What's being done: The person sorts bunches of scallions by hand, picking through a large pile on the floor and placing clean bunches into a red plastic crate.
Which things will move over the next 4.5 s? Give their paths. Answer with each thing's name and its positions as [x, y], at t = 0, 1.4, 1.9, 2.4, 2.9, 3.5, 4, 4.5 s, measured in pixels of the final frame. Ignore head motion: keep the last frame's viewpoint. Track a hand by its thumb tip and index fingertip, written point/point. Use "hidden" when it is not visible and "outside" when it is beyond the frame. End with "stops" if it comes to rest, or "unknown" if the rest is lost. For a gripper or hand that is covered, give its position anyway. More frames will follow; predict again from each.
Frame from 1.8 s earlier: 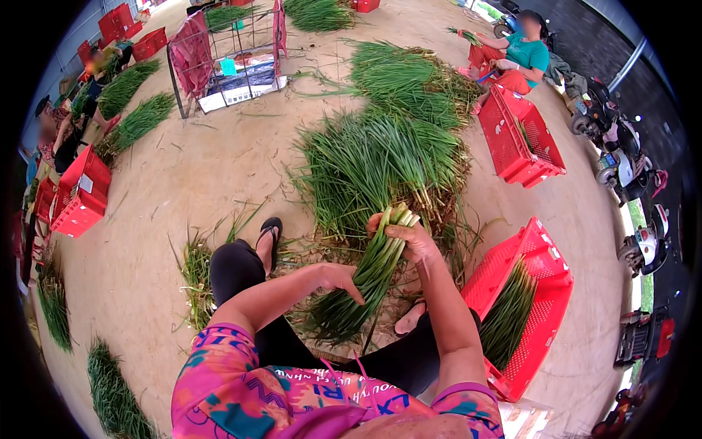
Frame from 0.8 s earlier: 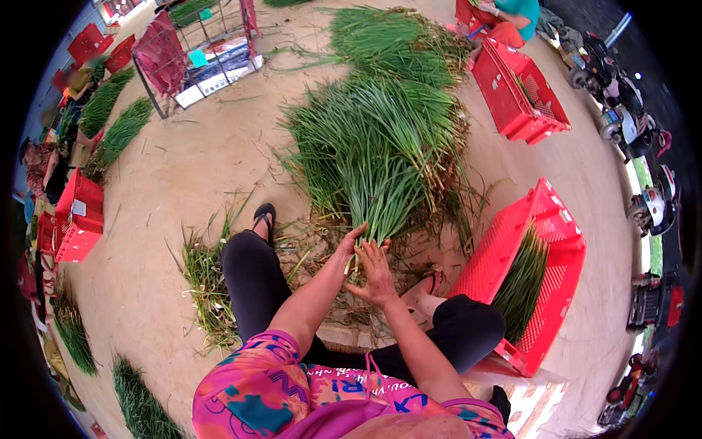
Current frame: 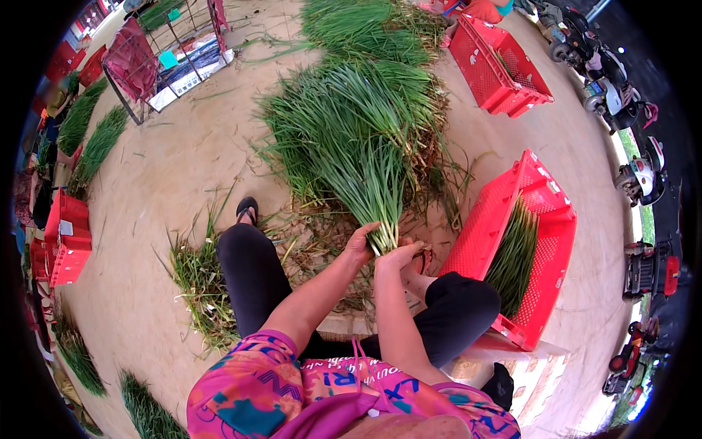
bunch of green scallions: [373, 200] [362, 204] [362, 219] [352, 221] [364, 216] [358, 224] [355, 217] [350, 229]
left hand: [376, 219]/[391, 222] [375, 256]/[378, 241] [347, 291]/[356, 272] [343, 294]/[350, 277] [354, 295]/[359, 275] [356, 290]/[361, 272] [349, 283]/[354, 267] [348, 270]/[356, 269]
right hand: [420, 241]/[404, 235] [390, 209]/[391, 199] [435, 186]/[431, 190] [386, 211]/[381, 201] [361, 241]/[361, 237] [364, 239]/[369, 241] [422, 187]/[421, 187] [388, 218]/[384, 223]

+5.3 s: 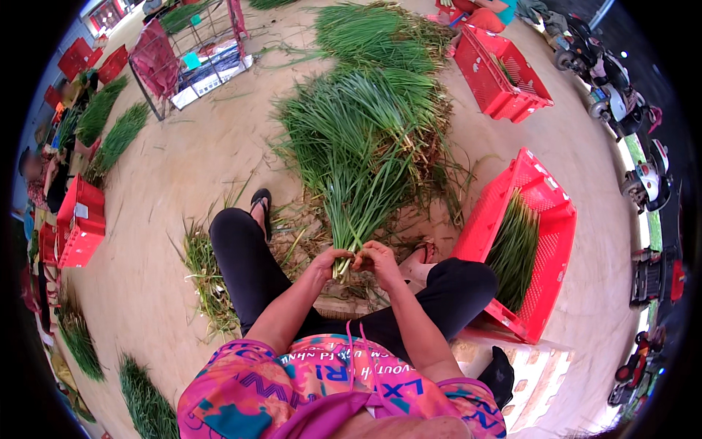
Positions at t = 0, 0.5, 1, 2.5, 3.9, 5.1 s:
bunch of green scallions: [354, 214] [359, 214] [347, 204] [368, 213] [317, 201] [397, 203]
left hand: [348, 249]/[354, 253] [348, 252]/[350, 257] [336, 240]/[348, 237] [340, 275]/[348, 253] [293, 267]/[303, 248] [366, 268]/[349, 216]
right hand: [365, 248]/[364, 251] [347, 257]/[344, 261] [434, 225]/[431, 229] [365, 221]/[368, 217] [363, 259]/[368, 246] [384, 217]/[371, 202]

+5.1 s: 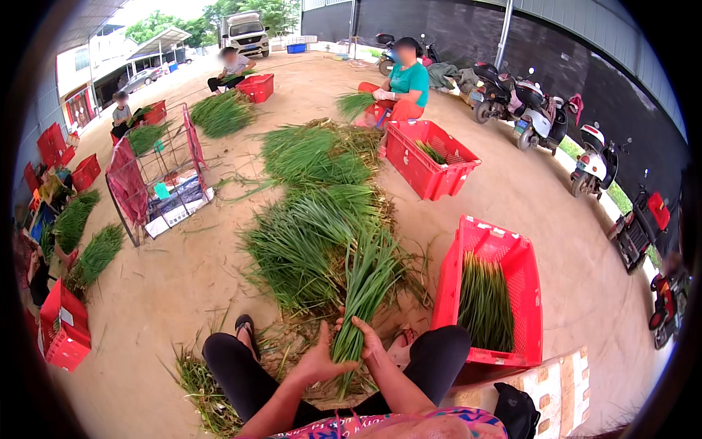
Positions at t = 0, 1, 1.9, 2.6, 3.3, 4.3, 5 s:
bunch of green scallions: [362, 302] [341, 301] [337, 304] stops
left hand: [351, 361]/[324, 323] [343, 314]/[351, 317] [335, 317]/[348, 317] [335, 316]/[354, 316] [334, 317]/[349, 316] [331, 319]/[345, 319] [333, 320]/[344, 320]
right hand: [354, 316]/[341, 308] [377, 323]/[373, 329] [359, 333]/[362, 326] [366, 343]/[363, 339] [362, 341]/[359, 338] [352, 322]/[353, 320] [352, 325]/[355, 323]

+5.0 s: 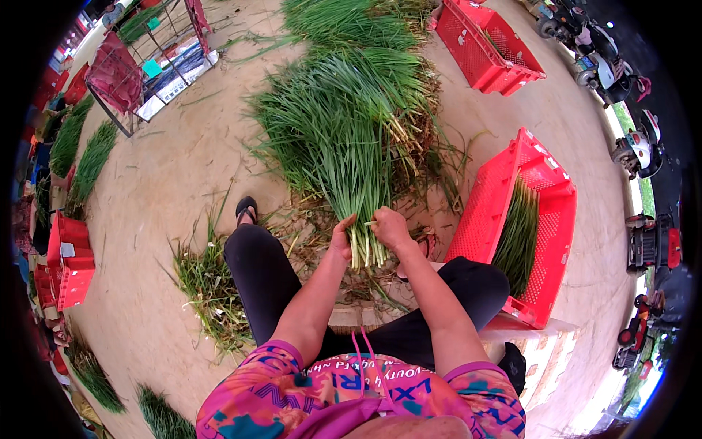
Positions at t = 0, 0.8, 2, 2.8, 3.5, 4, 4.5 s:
bunch of green scallions: [358, 192] [358, 192] [359, 196] [359, 195] [359, 196] [352, 208] [287, 153]
left hand: [352, 215]/[365, 216] [349, 212]/[365, 213] [354, 210]/[369, 215] [352, 208]/[373, 214] [371, 227]/[378, 225] [353, 256]/[356, 248] [250, 269]/[259, 255]
right hand: [374, 225]/[378, 222] [375, 222]/[377, 210] [364, 240]/[373, 232] [373, 242]/[375, 245] [363, 256]/[367, 260] [364, 257]/[361, 252] [424, 193]/[422, 191]

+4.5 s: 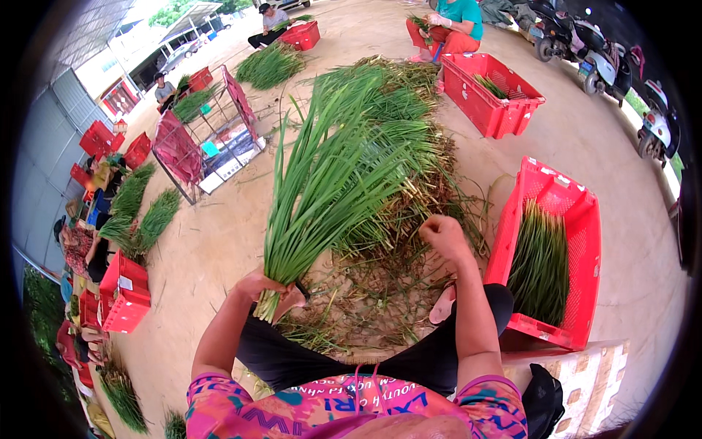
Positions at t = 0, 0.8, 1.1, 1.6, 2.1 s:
bunch of green scallions: [313, 209] [339, 258] [337, 261] [336, 265] [335, 275]
left hand: [284, 292]/[293, 284] [288, 329]/[295, 318] [289, 334]/[292, 325] [287, 339]/[295, 325] [280, 346]/[287, 336]
right hand: [423, 230]/[423, 229] [403, 231]/[407, 231] [385, 249]/[385, 242] [399, 241]/[399, 254] [400, 233]/[398, 228]

